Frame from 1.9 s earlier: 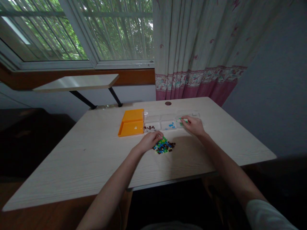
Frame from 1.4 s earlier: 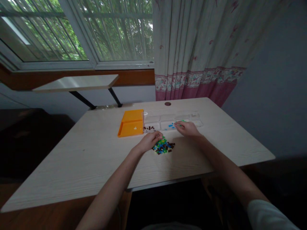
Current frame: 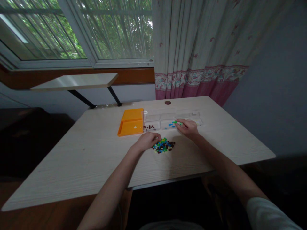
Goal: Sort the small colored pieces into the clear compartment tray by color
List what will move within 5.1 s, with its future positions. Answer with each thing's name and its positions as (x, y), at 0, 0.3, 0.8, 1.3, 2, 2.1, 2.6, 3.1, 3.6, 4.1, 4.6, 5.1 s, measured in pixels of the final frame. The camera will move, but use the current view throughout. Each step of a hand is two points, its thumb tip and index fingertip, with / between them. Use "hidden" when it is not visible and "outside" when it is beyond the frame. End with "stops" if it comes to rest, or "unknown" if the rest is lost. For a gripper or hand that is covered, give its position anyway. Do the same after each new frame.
small green piece: (174, 123) (175, 122) (183, 118) hidden hidden hidden hidden hidden hidden hidden hidden hidden
small green piece: hidden hidden hidden (161, 136) (163, 135) (163, 134) (173, 123) (175, 121) (184, 116) hidden hidden hidden
left hand: (159, 140)/(160, 141) (159, 141)/(161, 141) (159, 140)/(160, 142) (161, 137)/(160, 139) (163, 134)/(162, 138) (163, 134)/(162, 138) (161, 140)/(161, 139) (159, 139)/(161, 140) (158, 139)/(160, 139) (159, 139)/(159, 140) (161, 134)/(160, 134) (162, 135)/(162, 134)
right hand: (176, 124)/(175, 122) (177, 124)/(176, 121) (184, 118)/(184, 117) (183, 120)/(182, 118) (165, 138)/(164, 135) (165, 138)/(164, 135) (176, 124)/(175, 122) (177, 123)/(177, 121) (185, 117)/(185, 116) (183, 119)/(182, 118) (164, 138)/(163, 134) (165, 136)/(164, 134)

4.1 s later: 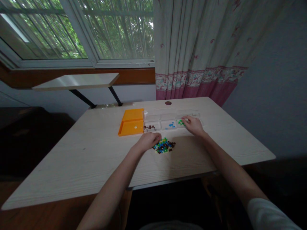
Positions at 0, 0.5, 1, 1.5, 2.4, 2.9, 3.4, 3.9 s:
small green piece: hidden (163, 134) (164, 134) (177, 122) (185, 119) hidden hidden hidden
left hand: (159, 139)/(160, 140) (161, 135)/(161, 135) (162, 135)/(162, 134) (159, 139)/(156, 139) (155, 136)/(157, 136) (155, 137)/(156, 137) (161, 136)/(161, 136) (161, 136)/(162, 135)
right hand: (183, 120)/(183, 119) (165, 138)/(164, 134) (166, 137)/(165, 135) (177, 123)/(176, 122) (187, 119)/(187, 117) (175, 128)/(173, 127) (164, 137)/(164, 135) (165, 137)/(165, 135)

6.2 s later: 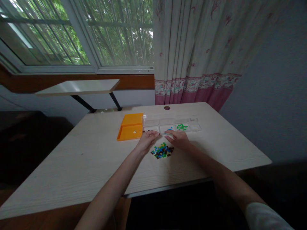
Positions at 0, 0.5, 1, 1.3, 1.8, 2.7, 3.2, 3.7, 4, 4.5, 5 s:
small brown piece: (160, 134) (164, 137) (163, 136) (158, 132) (148, 128) hidden hidden hidden hidden hidden hidden
small brown piece: hidden hidden hidden hidden (172, 147) (165, 139) (164, 137) (158, 132) (150, 128) hidden hidden
small green piece: hidden hidden hidden hidden hidden hidden hidden hidden (165, 143) (164, 136) (163, 138)
left hand: (161, 133)/(159, 135) (164, 138)/(163, 139) (162, 138)/(162, 137) (157, 133)/(157, 132) (147, 129)/(147, 129) (164, 142)/(165, 139) (162, 139)/(162, 137) (158, 134)/(157, 132) (150, 129)/(149, 128) (162, 139)/(161, 138) (163, 141)/(162, 139)
right hand: (167, 136)/(166, 133) (165, 139)/(164, 137) (165, 139)/(164, 136) (173, 147)/(174, 144) (175, 151)/(172, 147) (164, 139)/(164, 142) (166, 139)/(164, 140) (167, 144)/(164, 143) (167, 144)/(165, 143) (167, 137)/(165, 136) (165, 139)/(164, 138)

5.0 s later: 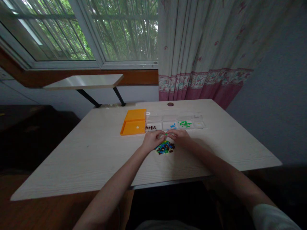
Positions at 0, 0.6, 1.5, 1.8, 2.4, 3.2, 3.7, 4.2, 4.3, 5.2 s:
small green piece: (166, 134) (166, 133) (172, 127) (177, 124) (183, 122) hidden hidden hidden hidden hidden
small green piece: hidden hidden hidden hidden (163, 134) (165, 136) (176, 125) (182, 121) (183, 121) hidden
left hand: (165, 136)/(165, 135) (165, 136)/(165, 134) (157, 144)/(157, 145) (156, 143)/(157, 144) (162, 134)/(162, 135) (163, 136)/(164, 138) (159, 144)/(155, 145) (157, 143)/(151, 145) (156, 143)/(151, 145) (166, 137)/(165, 139)
right hand: (167, 135)/(167, 134) (167, 136)/(166, 134) (174, 129)/(173, 128) (179, 125)/(178, 123) (185, 124)/(184, 123) (166, 138)/(166, 136) (176, 127)/(175, 126) (184, 122)/(184, 121) (185, 122)/(184, 121) (167, 138)/(166, 135)

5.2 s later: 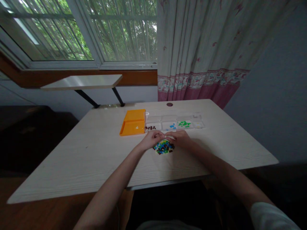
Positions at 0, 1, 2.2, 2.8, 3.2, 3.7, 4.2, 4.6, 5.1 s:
small brown piece: hidden hidden (173, 142) (168, 137) (167, 136) (161, 128) (156, 124) hidden hidden
left hand: (165, 137)/(164, 139) (161, 132)/(160, 131) (139, 125)/(137, 126) (165, 140)/(167, 137) (164, 138)/(165, 136) (159, 131)/(159, 129) (154, 127)/(154, 126) (148, 125)/(146, 124) (165, 139)/(165, 137)
right hand: (167, 138)/(165, 135) (169, 137)/(168, 135) (175, 144)/(174, 144) (169, 137)/(169, 139) (168, 137)/(169, 139) (170, 145)/(170, 142) (170, 143)/(171, 143) (170, 140)/(170, 141) (169, 135)/(168, 135)

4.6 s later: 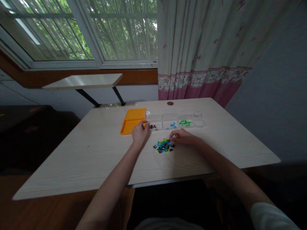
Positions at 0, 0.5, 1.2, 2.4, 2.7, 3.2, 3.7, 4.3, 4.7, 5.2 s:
small brown piece: (170, 139) (168, 133) (167, 133) (154, 122) hidden hidden hidden hidden hidden hidden
small brown piece: hidden hidden hidden (173, 144) (171, 134) (169, 136) (168, 136) (160, 125) (158, 125) hidden
small dark piece: hidden hidden hidden hidden hidden hidden hidden hidden (168, 145) (168, 135)
left hand: (148, 123)/(147, 123) (166, 138)/(166, 135) (165, 136)/(165, 135) (153, 125)/(152, 125) (153, 125)/(152, 127) (166, 137)/(167, 135) (166, 137)/(167, 136) (158, 127)/(158, 125) (157, 127)/(157, 125) (160, 131)/(161, 129)
right hand: (171, 139)/(171, 139) (169, 134)/(169, 134) (168, 134)/(168, 134) (174, 145)/(173, 144) (172, 135)/(171, 135) (169, 136)/(169, 138) (169, 137)/(169, 138) (168, 146)/(169, 144) (169, 144)/(168, 144) (169, 135)/(169, 137)

